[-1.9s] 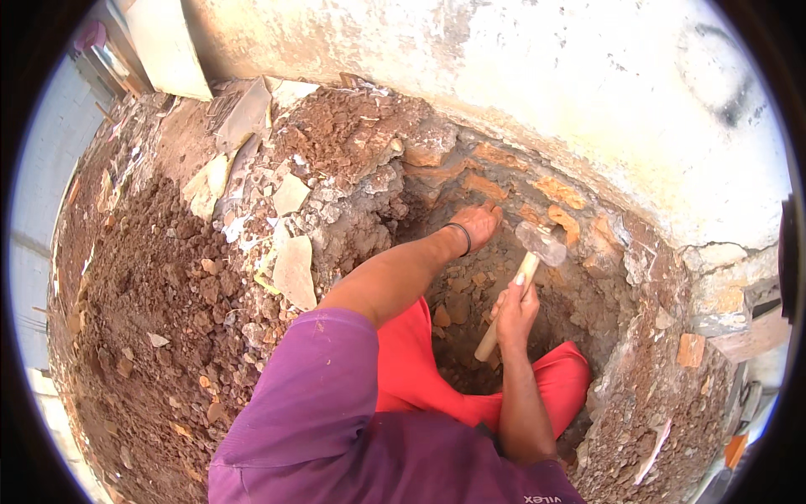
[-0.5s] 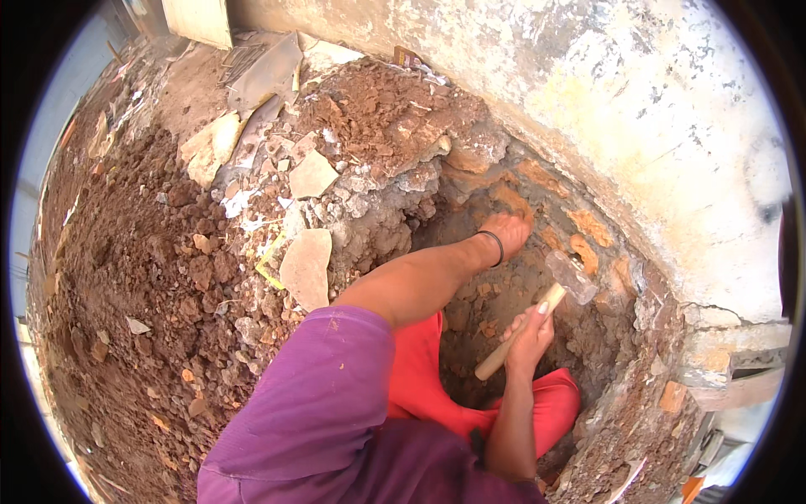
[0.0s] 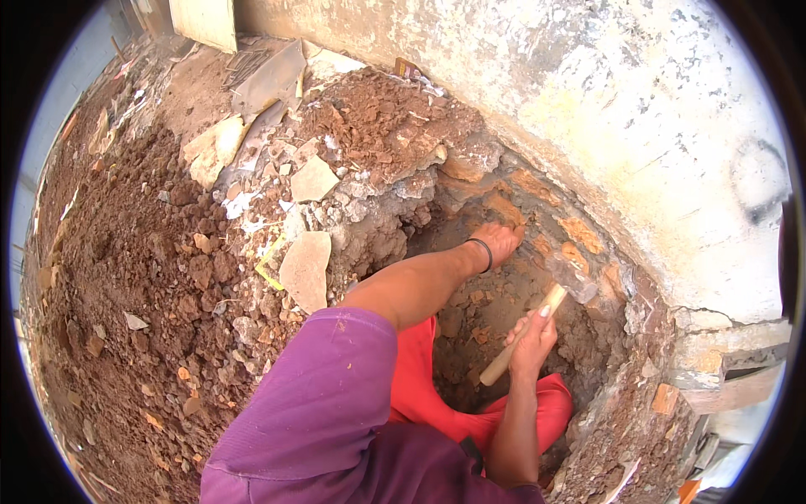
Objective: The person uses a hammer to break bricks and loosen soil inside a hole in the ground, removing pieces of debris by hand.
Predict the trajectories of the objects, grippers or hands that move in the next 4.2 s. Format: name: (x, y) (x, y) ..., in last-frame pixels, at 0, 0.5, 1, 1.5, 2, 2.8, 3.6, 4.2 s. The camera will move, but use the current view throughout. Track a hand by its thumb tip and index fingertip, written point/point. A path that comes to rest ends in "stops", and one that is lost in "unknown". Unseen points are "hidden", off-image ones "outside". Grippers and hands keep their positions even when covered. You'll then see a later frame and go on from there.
small sledgehammer with wooden handle: (548, 306) (577, 306) (597, 326) (541, 314) (552, 326) (522, 285) (494, 306) (479, 308)
thin metal chisel: hidden hidden hidden hidden hidden hidden (463, 207) (457, 234)
left hand: (504, 238)/(513, 229) (504, 238)/(511, 227) (505, 232)/(508, 224) (500, 272)/(500, 271) (500, 253)/(502, 245) (504, 245)/(504, 241) (474, 215)/(473, 212) (468, 230)/(470, 227)
right hand: (546, 302)/(531, 311) (578, 307)/(557, 314) (598, 326)/(574, 320) (538, 317)/(524, 329) (548, 329)/(534, 340) (525, 304)/(523, 309) (488, 314)/(489, 325) (472, 315)/(487, 311)

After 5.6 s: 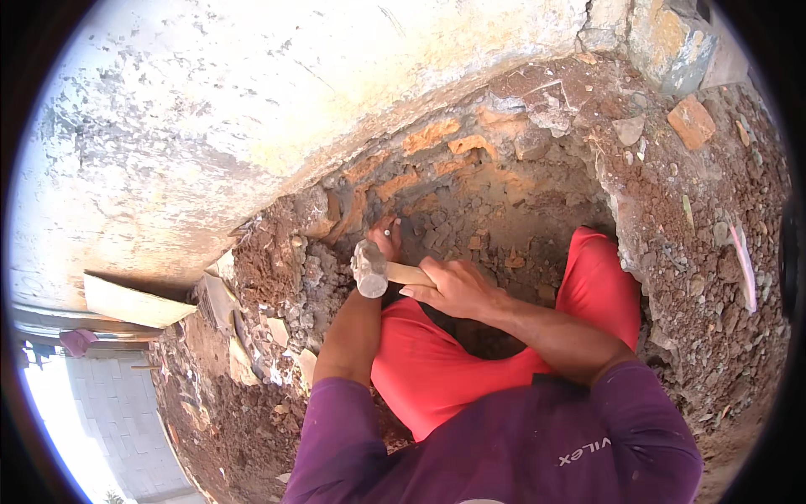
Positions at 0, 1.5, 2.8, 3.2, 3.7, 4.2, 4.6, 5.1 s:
small sledgehammer with wooden handle: (405, 275) (472, 231) (417, 281) (432, 256) (435, 250) (429, 285) stops
thin metal chisel: (390, 228) (380, 223) (395, 222) (392, 226) (389, 231) (385, 236) (401, 236) (404, 240)
left hand: (392, 225)/(389, 220) (393, 214)/(396, 217) (405, 215)/(405, 210) (414, 215)/(414, 208) (406, 232)/(409, 223) (398, 223)/(398, 216) (407, 226)/(408, 219) (406, 231)/(407, 221)
right hand: (407, 299)/(430, 282) (468, 235)/(476, 259) (414, 301)/(434, 280) (433, 282)/(456, 270) (434, 268)/(456, 261) (429, 303)/(448, 284) stops

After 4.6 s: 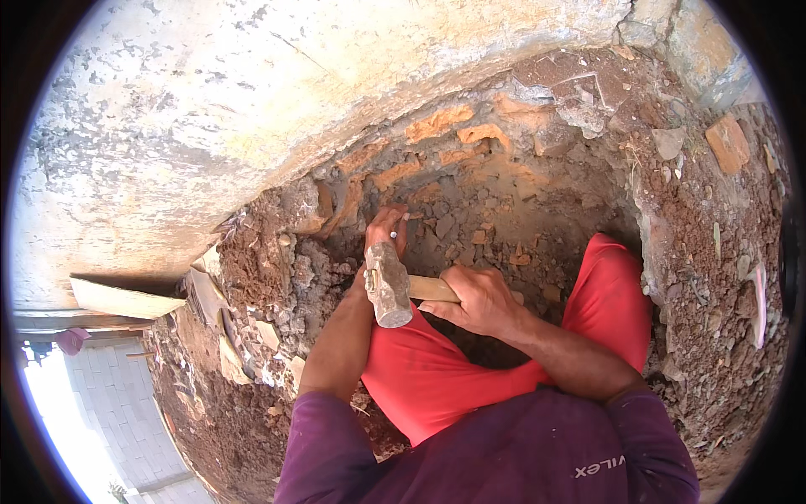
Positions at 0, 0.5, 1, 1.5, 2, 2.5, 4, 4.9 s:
small sledgehammer with wooden handle: (426, 289) (430, 290) (431, 296) (429, 294) (443, 278) (466, 248) (482, 252) (418, 219)
thin metal chisel: (397, 227) (399, 230) (391, 224) (400, 229) (415, 219) hidden (418, 225) (413, 227)
left hand: (403, 215)/(404, 207) (402, 220)/(404, 210) (399, 211)/(397, 203) (407, 213)/(406, 207) (418, 214)/(417, 206) (427, 207)/(424, 199) (415, 225)/(417, 212) (418, 192)/(414, 193)
right hand: (427, 309)/(448, 284) (428, 305)/(451, 283) (427, 314)/(450, 288) (427, 306)/(448, 283) (438, 307)/(456, 285) (456, 259)/(475, 253) (464, 264)/(481, 258) (431, 230)/(446, 216)

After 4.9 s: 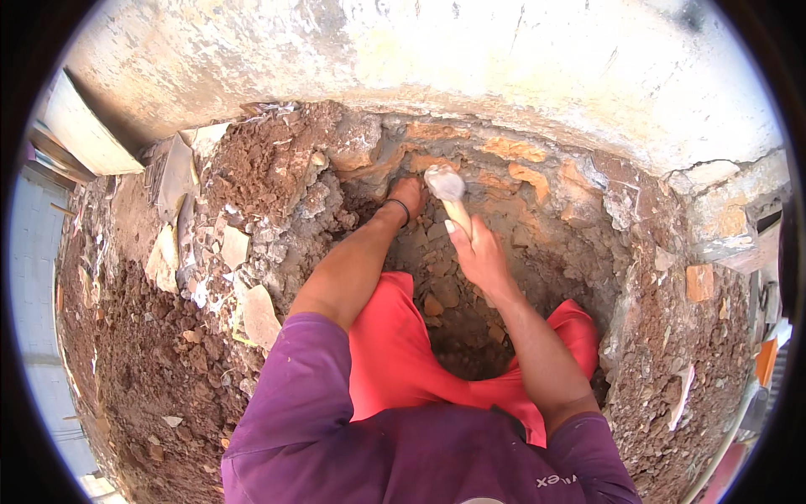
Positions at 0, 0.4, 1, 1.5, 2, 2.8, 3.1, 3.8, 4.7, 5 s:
small sledgehammer with wooden handle: (460, 217) (505, 256) (505, 236) (501, 227) (488, 216) (481, 208) (537, 205) (484, 214) (487, 195) (466, 212)
thin metal chisel: (422, 221) (419, 221) (416, 179) (434, 172) (437, 176) (432, 176) (429, 176) (422, 182) (422, 183) (426, 202)
left hand: (442, 196)/(435, 194) (423, 229)/(415, 228) (429, 187)/(421, 184) (439, 183)/(433, 176) (439, 185)/(436, 176) (435, 189)/(423, 186) (431, 188)/(421, 187) (433, 183)/(421, 179) (432, 188)/(420, 185) (429, 191)/(419, 189)
right hand: (470, 232)/(479, 228) (498, 252)/(496, 273) (500, 239)/(493, 260) (497, 235)/(490, 257) (488, 222)/(483, 235) (481, 221)/(488, 223) (515, 215)/(509, 214) (479, 217)/(486, 223) (480, 208)/(488, 212) (463, 221)/(471, 226)

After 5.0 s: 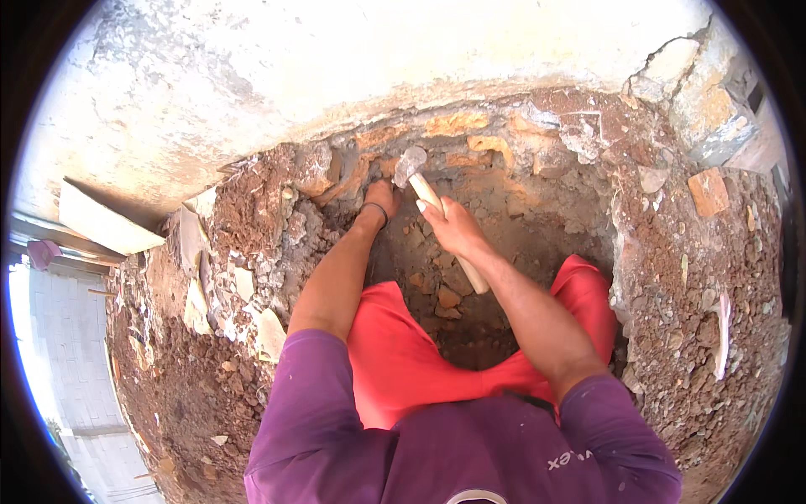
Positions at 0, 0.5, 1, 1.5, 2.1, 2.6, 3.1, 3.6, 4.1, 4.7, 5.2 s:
small sledgehammer with wooden handle: (429, 198) (484, 232) (489, 228) (487, 228) (430, 237) (468, 247) (477, 257) (484, 257) (477, 253) (433, 187) (430, 178)
thin metal chisel: (402, 200) (418, 228) (469, 238) (398, 257) (199, 428) (356, 225) (389, 185) (397, 182) (405, 179) (414, 173) (410, 173)
left hand: (401, 190)/(393, 191) (412, 235)/(409, 233) (464, 238)/(456, 242) (418, 206)/(408, 230) (212, 468)/(305, 476) (315, 163)/(353, 192) (401, 181)/(403, 189) (415, 195)/(413, 202) (415, 177)/(416, 182) stops
right hand: (426, 208)/(441, 210) (476, 228)/(478, 245) (484, 227)/(488, 245) (478, 228)/(483, 243) (435, 242)/(450, 248) (460, 257)/(469, 264) (466, 262)/(475, 271) (471, 262)/(480, 272) (466, 255)/(476, 264) (432, 206)/(453, 201) (427, 199)/(448, 194)

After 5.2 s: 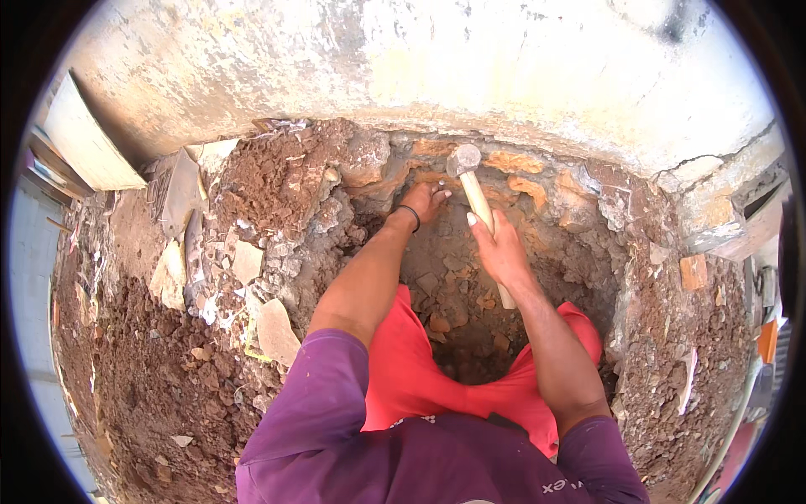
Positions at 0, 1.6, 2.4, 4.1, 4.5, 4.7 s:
small sledgehammer with wooden handle: (479, 202) (506, 266) (520, 252) (510, 201) (496, 203) (552, 207)
thin metal chisel: (440, 186) (431, 180) (424, 211) (457, 182) stops
left hand: (451, 191)/(441, 194) (443, 185)/(427, 190) (432, 214)/(426, 220) (467, 187)/(460, 190) (464, 188)/(459, 192) (471, 191)/(463, 195)
right hand: (474, 221)/(488, 221) (501, 281)/(505, 296) (511, 263)/(511, 279) (499, 225)/(510, 227) (494, 225)/(507, 225) (514, 223)/(525, 211)

